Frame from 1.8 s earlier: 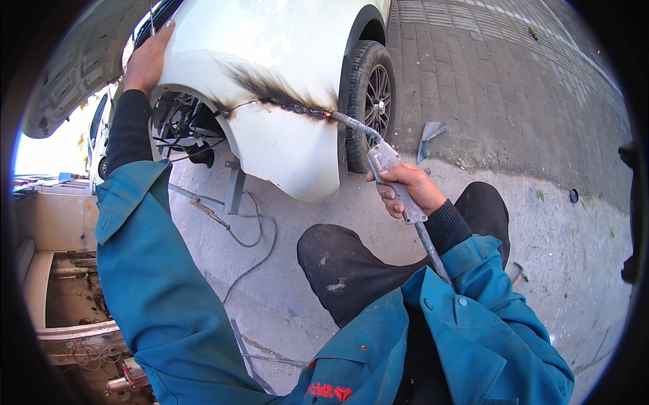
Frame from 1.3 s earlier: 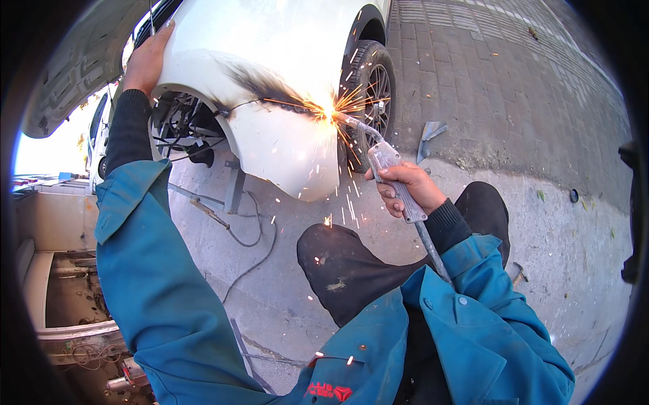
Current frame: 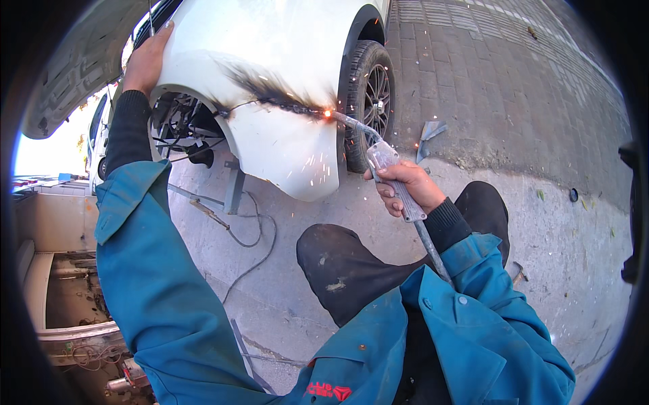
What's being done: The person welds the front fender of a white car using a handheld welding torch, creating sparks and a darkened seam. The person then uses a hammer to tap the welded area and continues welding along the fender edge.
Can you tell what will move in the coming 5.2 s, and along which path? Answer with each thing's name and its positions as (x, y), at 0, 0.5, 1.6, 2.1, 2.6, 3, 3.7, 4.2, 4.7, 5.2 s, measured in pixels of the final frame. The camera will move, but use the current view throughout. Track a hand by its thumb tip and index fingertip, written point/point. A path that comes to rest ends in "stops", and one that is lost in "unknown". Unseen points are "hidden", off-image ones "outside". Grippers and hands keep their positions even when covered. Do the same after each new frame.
right hand: (382, 170)/(367, 176) (381, 170)/(367, 177) (381, 170)/(367, 177) (382, 170)/(369, 177) (382, 169)/(369, 176) (382, 169)/(368, 176) (382, 169)/(371, 177) (382, 169)/(368, 176) (381, 171)/(370, 178) (384, 167)/(380, 179)

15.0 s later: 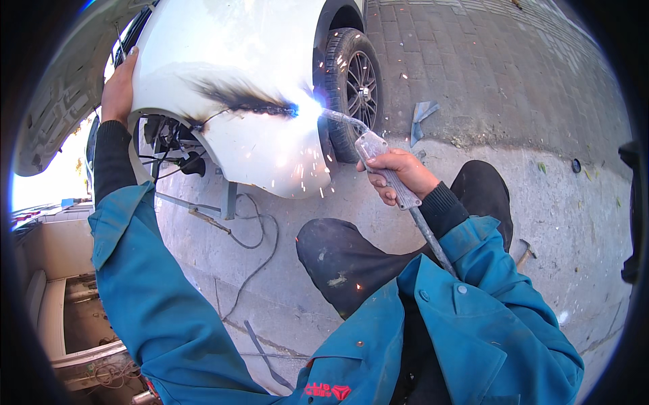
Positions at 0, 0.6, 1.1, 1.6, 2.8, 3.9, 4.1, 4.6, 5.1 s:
grey welding torch: (375, 152) (375, 152) (376, 152) (376, 152) (382, 143) (425, 123) (461, 141) (535, 177) (524, 247)
left hand: (132, 52)/(134, 55) (132, 54)/(134, 54) (131, 52)/(134, 57) (133, 54)/(135, 54) (148, 49)/(148, 48) (149, 44)/(148, 48) (136, 57)/(137, 49) (127, 57)/(130, 60) (118, 74)/(120, 65)
right hand: (370, 159)/(359, 167) (371, 158)/(359, 168) (371, 159)/(360, 168) (372, 158)/(359, 166) (378, 152)/(362, 158) (417, 129)/(406, 135) (454, 142)/(446, 150) (535, 172)/(525, 180) (511, 242)/(513, 241)

